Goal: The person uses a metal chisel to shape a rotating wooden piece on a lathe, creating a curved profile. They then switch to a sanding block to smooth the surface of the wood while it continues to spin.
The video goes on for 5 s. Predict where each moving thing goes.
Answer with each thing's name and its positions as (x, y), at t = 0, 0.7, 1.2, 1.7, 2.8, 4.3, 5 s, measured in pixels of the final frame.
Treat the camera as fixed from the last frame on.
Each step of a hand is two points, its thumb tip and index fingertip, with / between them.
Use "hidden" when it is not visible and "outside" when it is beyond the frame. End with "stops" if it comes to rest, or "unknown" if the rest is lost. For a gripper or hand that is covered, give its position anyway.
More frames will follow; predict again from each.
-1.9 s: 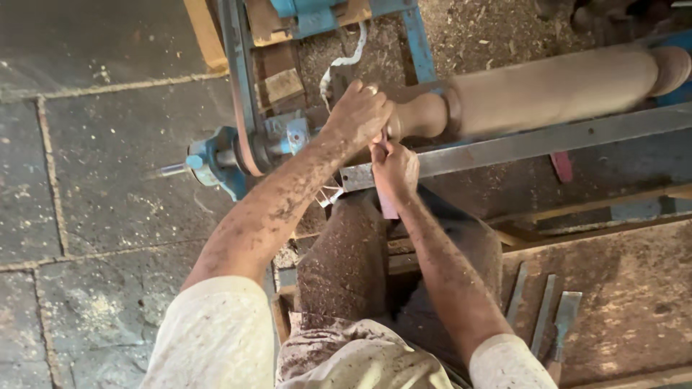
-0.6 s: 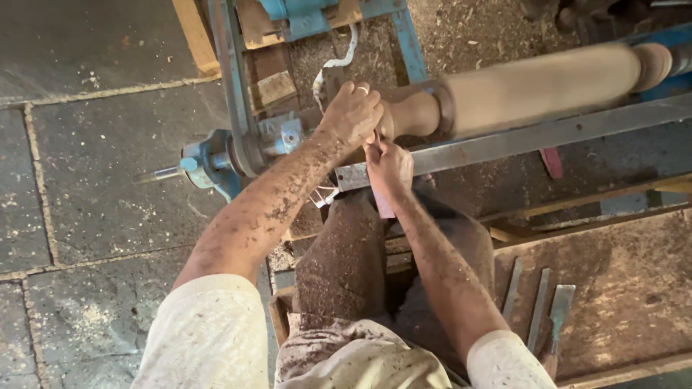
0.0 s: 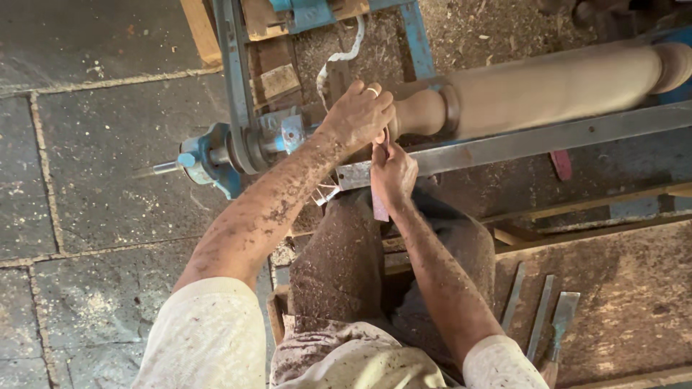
pink sandpaper strip: (386, 142) (400, 127) (377, 133) (378, 133) (394, 134) (385, 143) (387, 135)
left hand: (379, 138)/(382, 114) (393, 116)/(401, 110) (370, 128)/(372, 122) (364, 124)/(379, 118) (378, 122)/(390, 110) (391, 125)/(396, 104) (390, 130)/(394, 103)
right hand: (378, 141)/(379, 150) (404, 150)/(410, 135) (373, 166)/(387, 136) (369, 167)/(384, 136) (389, 144)/(398, 154) (387, 158)/(400, 130) (382, 159)/(395, 132)

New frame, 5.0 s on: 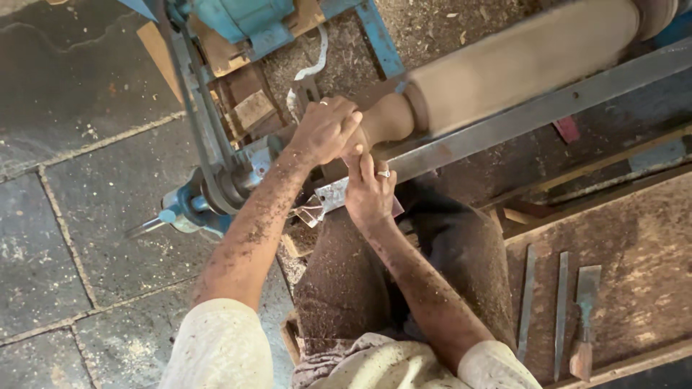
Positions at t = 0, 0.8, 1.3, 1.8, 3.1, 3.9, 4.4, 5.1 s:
pink sandpaper strip: (356, 149) (365, 142) (361, 142) (365, 147) (368, 141) (368, 139) (382, 137) (355, 153)
left hand: (358, 143)/(355, 116) (377, 129)/(365, 120) (353, 132)/(351, 128) (348, 135)/(363, 119) (365, 115)/(366, 113) (365, 109)/(364, 109) (379, 134)/(373, 108) (358, 146)/(358, 123)
right hand: (356, 174)/(361, 146) (371, 156)/(368, 138) (359, 151)/(369, 155) (361, 154)/(366, 155) (360, 155)/(364, 155) (363, 154)/(369, 154) (376, 150)/(377, 135) (356, 168)/(361, 145)

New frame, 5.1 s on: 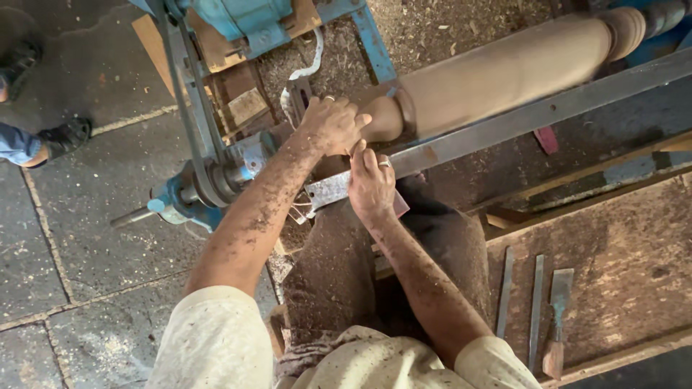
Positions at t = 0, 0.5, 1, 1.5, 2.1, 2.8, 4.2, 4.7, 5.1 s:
pink sandpaper strip: (356, 149) (381, 132) (380, 142) (377, 136) (379, 140) (383, 134) (389, 117) stops
left hand: (359, 143)/(360, 121) (369, 122)/(367, 107) (371, 124)/(369, 115) (370, 132)/(369, 119) (369, 130)/(366, 114) (371, 130)/(374, 110) (384, 89)/(379, 96) (379, 94)/(376, 87) (381, 89)/(380, 84)
right hand: (356, 164)/(362, 141) (377, 137)/(380, 140) (373, 145)/(378, 150) (373, 143)/(378, 147) (374, 144)/(379, 150) (380, 136)/(380, 144) (389, 149)/(409, 119) (388, 152)/(401, 122) (391, 147)/(403, 121)

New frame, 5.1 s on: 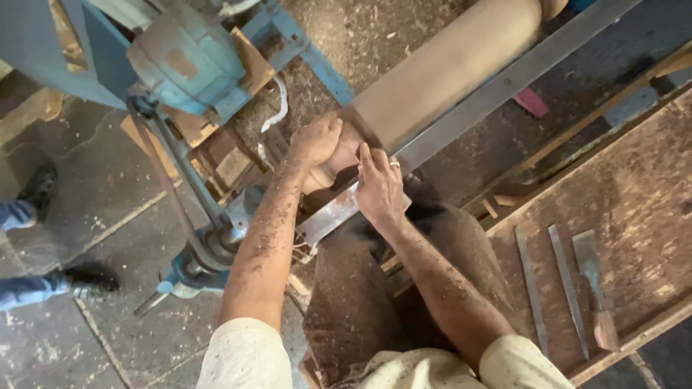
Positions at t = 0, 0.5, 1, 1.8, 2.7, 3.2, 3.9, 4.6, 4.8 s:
pink sandpaper strip: (350, 143) (348, 144) (351, 146) (347, 168) (362, 145) stops
left hand: (337, 119)/(338, 113) (333, 123)/(334, 122) (338, 120)/(336, 125) (339, 180)/(328, 154) (345, 144)/(346, 125) (349, 133)/(351, 117) (351, 124)/(353, 119) (346, 138)/(347, 126) (346, 141)/(347, 127)
right hand: (361, 172)/(364, 145) (362, 170)/(363, 147) (366, 168)/(366, 145) (361, 187)/(361, 176) (355, 155)/(366, 163) stops

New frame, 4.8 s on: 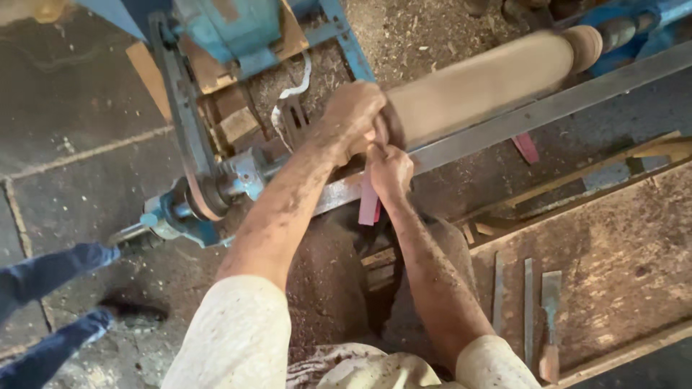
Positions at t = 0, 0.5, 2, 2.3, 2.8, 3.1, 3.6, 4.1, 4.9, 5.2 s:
pink sandpaper strip: (381, 134) (384, 136) (374, 142) (376, 140) (383, 137) (377, 139) (369, 149) (371, 145) (356, 139) (358, 138)
left hand: (368, 129)/(372, 115) (378, 116)/(379, 109) (361, 147)/(361, 123) (364, 145)/(365, 123) (373, 130)/(379, 111) (363, 144)/(367, 116) (361, 126)/(357, 120) (362, 133)/(358, 122) (351, 123)/(350, 115) (349, 136)/(351, 115)
right hand: (372, 143)/(376, 152) (373, 143)/(377, 153) (370, 150)/(375, 155) (372, 148)/(377, 158) (377, 146)/(381, 155) (367, 152)/(374, 155) (361, 155)/(368, 154) (366, 152)/(371, 152) (354, 154)/(362, 159) (355, 150)/(361, 150)

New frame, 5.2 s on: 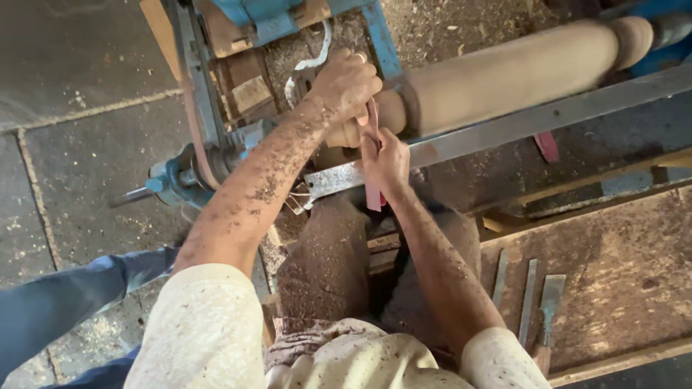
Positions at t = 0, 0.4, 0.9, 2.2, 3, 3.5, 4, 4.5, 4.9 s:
pink sandpaper strip: (372, 122) (390, 126) (412, 98) (420, 108) (423, 107) (423, 107) (424, 110) (401, 115) (412, 93)
left hand: (363, 118)/(368, 96) (394, 108)/(384, 89) (412, 83)/(408, 68) (418, 100)/(418, 82) (418, 94)/(416, 83) (419, 93)/(417, 88) (419, 96)/(419, 89) (403, 103)/(388, 83) (414, 80)/(403, 61)
right hand: (368, 134)/(374, 135) (402, 148)/(407, 139) (407, 137)/(423, 113) (414, 125)/(417, 119) (419, 117)/(428, 91) (419, 120)/(418, 117) (418, 124)/(419, 130) (411, 140)/(418, 119) (404, 132)/(422, 106)

